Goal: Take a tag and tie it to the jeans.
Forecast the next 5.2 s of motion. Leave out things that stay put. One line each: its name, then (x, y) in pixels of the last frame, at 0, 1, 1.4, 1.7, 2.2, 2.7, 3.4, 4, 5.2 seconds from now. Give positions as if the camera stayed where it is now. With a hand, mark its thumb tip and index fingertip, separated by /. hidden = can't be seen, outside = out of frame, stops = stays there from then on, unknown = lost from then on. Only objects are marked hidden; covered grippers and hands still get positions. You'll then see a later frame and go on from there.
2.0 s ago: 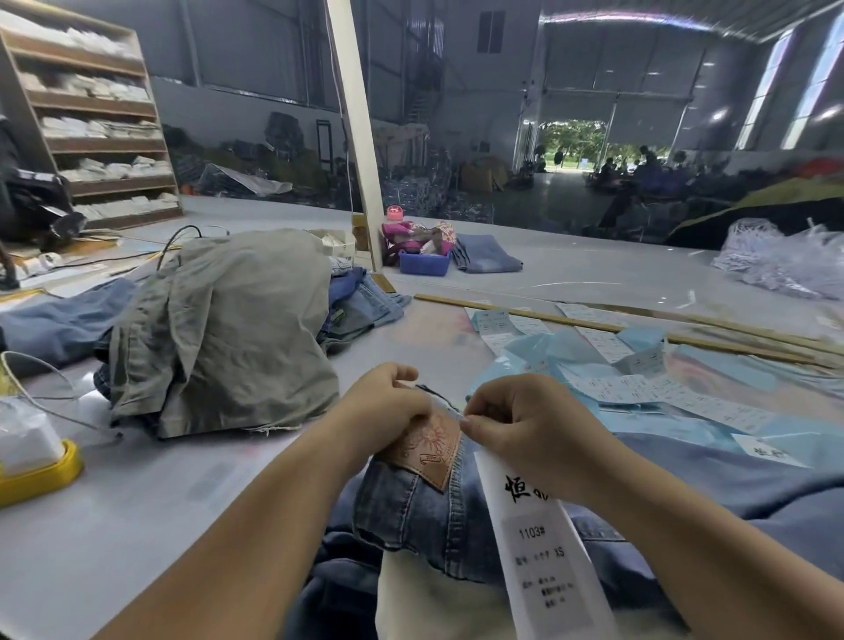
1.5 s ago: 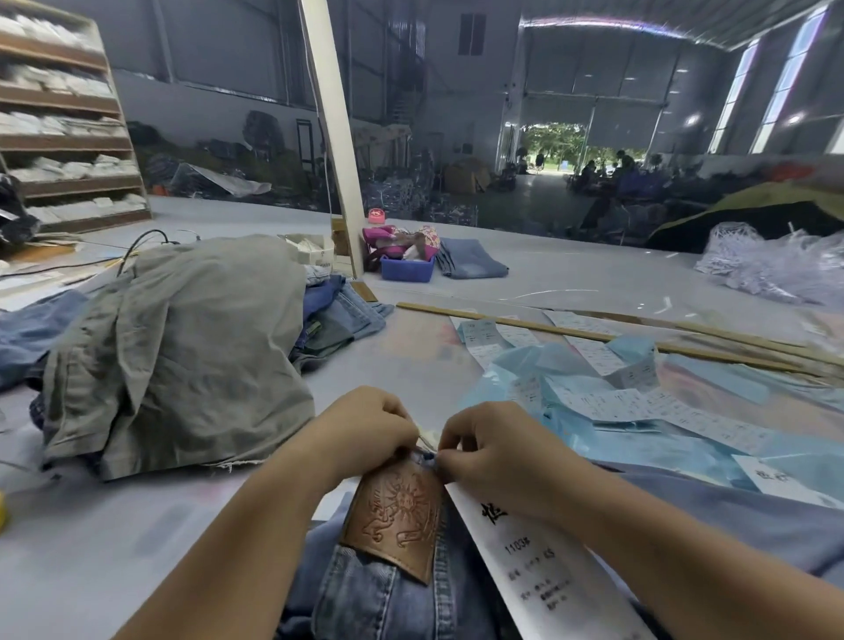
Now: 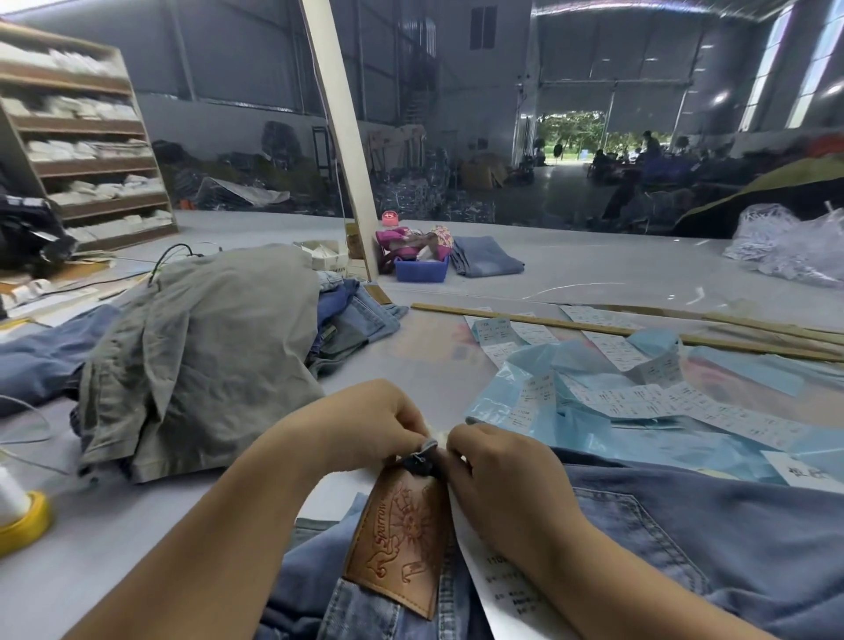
white printed hang tag: (501, 581) (515, 586) (545, 566) (580, 578) (580, 565) (581, 570) (538, 524) (519, 500) (472, 490)
blue jeans with brown leather patch: (620, 548) (639, 554) (618, 577) (564, 606) stops
left hand: (426, 448)/(429, 462) (415, 422)/(416, 440) (442, 372)/(421, 401) (478, 389)/(460, 408) (472, 410)/(461, 427) (469, 438)/(469, 444) (446, 422)/(463, 411) (446, 388)/(453, 402) (443, 420)/(457, 418)
right hand: (439, 446)/(467, 470) (429, 442)/(457, 461) (463, 427)/(478, 456) (496, 443)/(474, 446) (523, 453)/(483, 462) (530, 472)/(504, 476) (499, 461)/(474, 449) (462, 403)/(460, 412) (460, 425)/(454, 431)

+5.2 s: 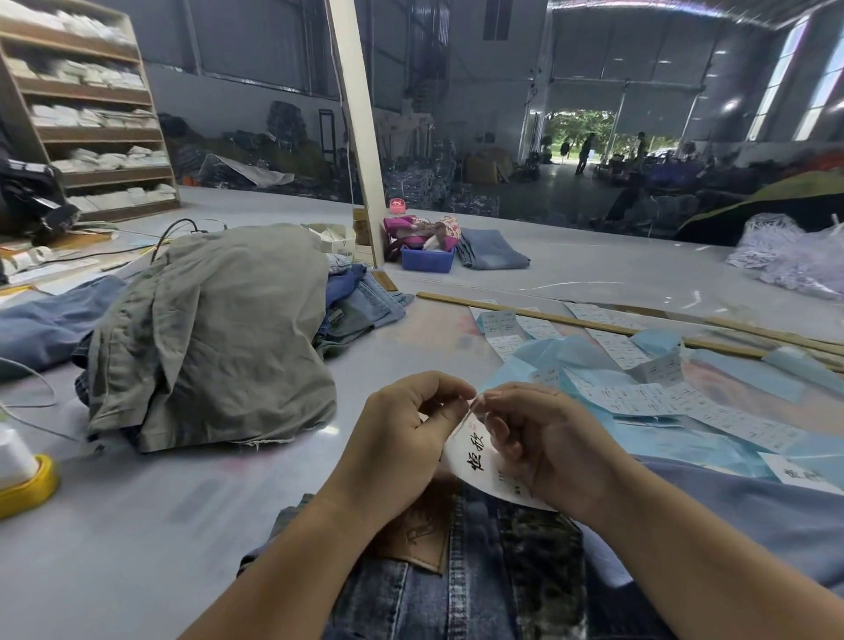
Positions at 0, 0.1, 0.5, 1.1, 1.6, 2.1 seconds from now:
left hand: (464, 401)/(478, 399) (471, 397)/(474, 403) (473, 421)/(475, 421) (479, 426)/(462, 443) (474, 431)/(459, 452) (473, 435)/(475, 439)
right hand: (481, 406)/(475, 411) (477, 412)/(477, 416) (476, 412)/(476, 421) (476, 414)/(486, 436) (473, 423)/(488, 444) (472, 436)/(483, 443)

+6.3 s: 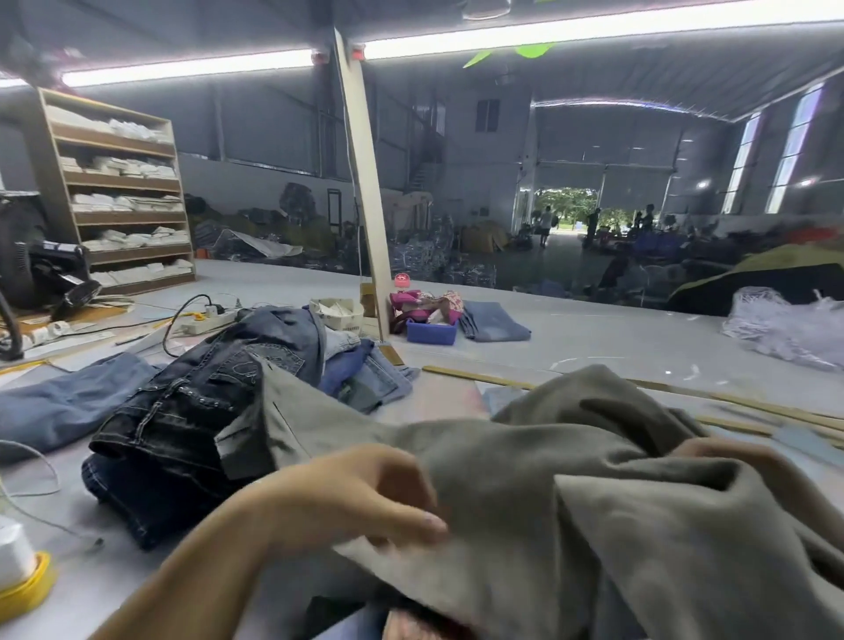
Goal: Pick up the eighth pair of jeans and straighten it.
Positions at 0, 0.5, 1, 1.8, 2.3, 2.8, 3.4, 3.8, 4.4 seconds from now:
olive-gray jeans: hidden hidden (822, 571) (663, 448) (712, 506) (774, 519) (734, 357) (757, 588) outside

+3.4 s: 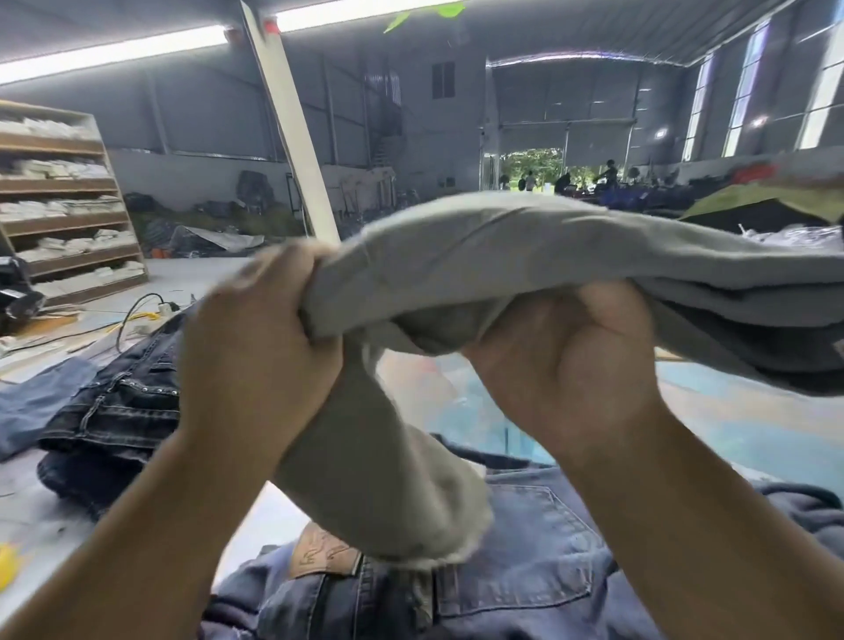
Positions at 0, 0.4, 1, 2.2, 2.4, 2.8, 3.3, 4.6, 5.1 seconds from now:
olive-gray jeans: (488, 271) (576, 461) (571, 537) (501, 544) (495, 555) (498, 553) (527, 558) (500, 591) (486, 614)
left hand: (313, 311)/(327, 261) (359, 514)/(402, 457) (470, 601)/(486, 598) outside/(336, 597) outside/(345, 589) (376, 511)/(346, 497) (445, 534)/(431, 532) (359, 510)/(391, 479) (394, 559)/(415, 510)

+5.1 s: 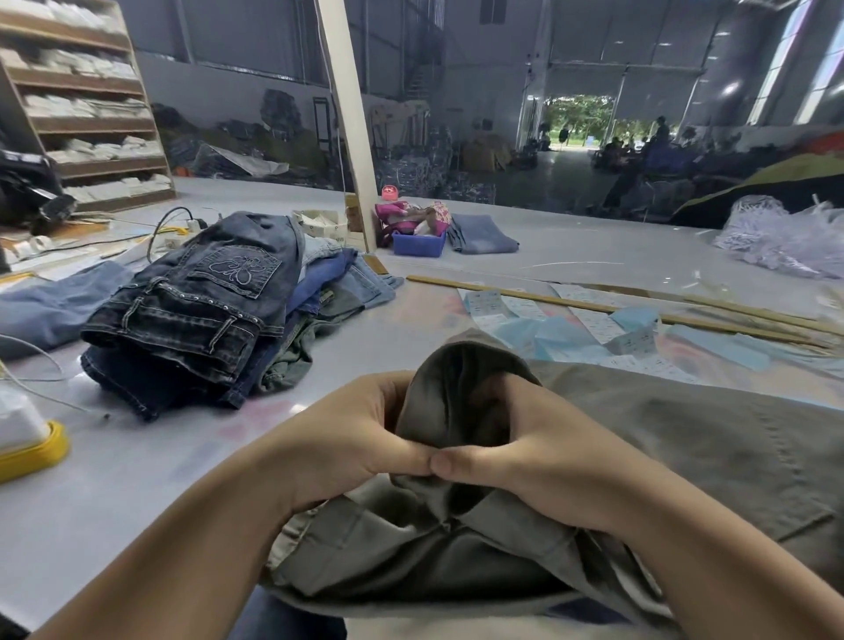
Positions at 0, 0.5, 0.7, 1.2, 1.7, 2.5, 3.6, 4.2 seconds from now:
olive-gray jeans: (554, 528) (579, 531) (587, 532) (579, 506) (538, 519) (516, 507) (550, 506) (603, 475)
left hand: (450, 469)/(478, 425) (440, 475)/(481, 453) (453, 463)/(482, 441) (419, 371)/(423, 385) (328, 596)/(380, 522) (384, 419)/(420, 404) (383, 442)/(399, 426) (500, 505)/(509, 398)
right hand: (420, 464)/(419, 402) (457, 457)/(441, 330) (477, 436)/(444, 399) (539, 471)/(542, 481) (485, 441)/(474, 388) (479, 467)/(479, 429) (553, 495)/(548, 439) (652, 395)/(632, 335)

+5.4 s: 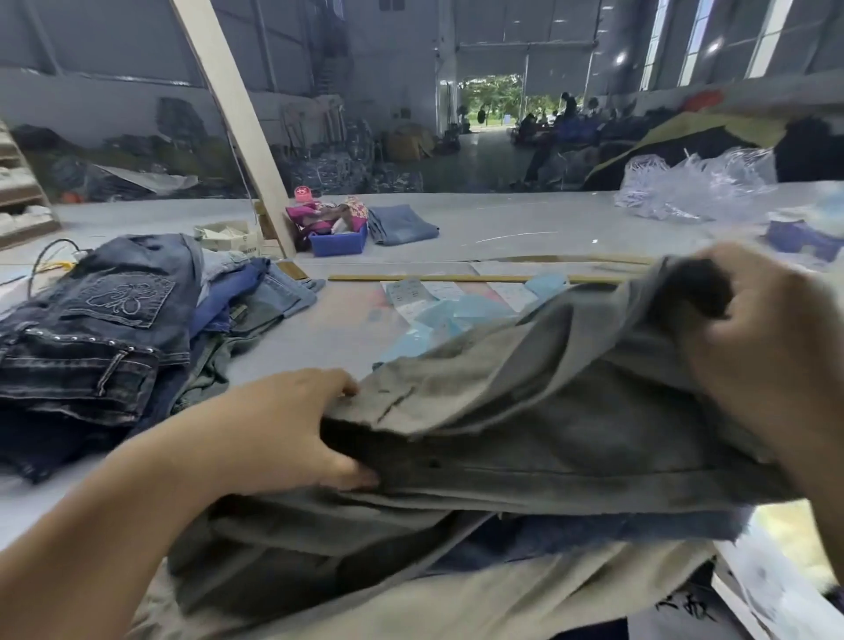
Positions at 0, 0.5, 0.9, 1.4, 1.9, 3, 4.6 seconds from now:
olive-gray jeans: (527, 435) (462, 458) (439, 442) (484, 463) (461, 465) (515, 428) (505, 405)
left hand: (380, 484)/(370, 385) (318, 456)/(310, 439) (281, 348)/(325, 327) (367, 419)/(433, 359) (415, 302)/(439, 320) (509, 370)/(491, 394) (327, 354)/(322, 306)
right hand: (662, 298)/(666, 276) (519, 359)/(473, 347) unknown

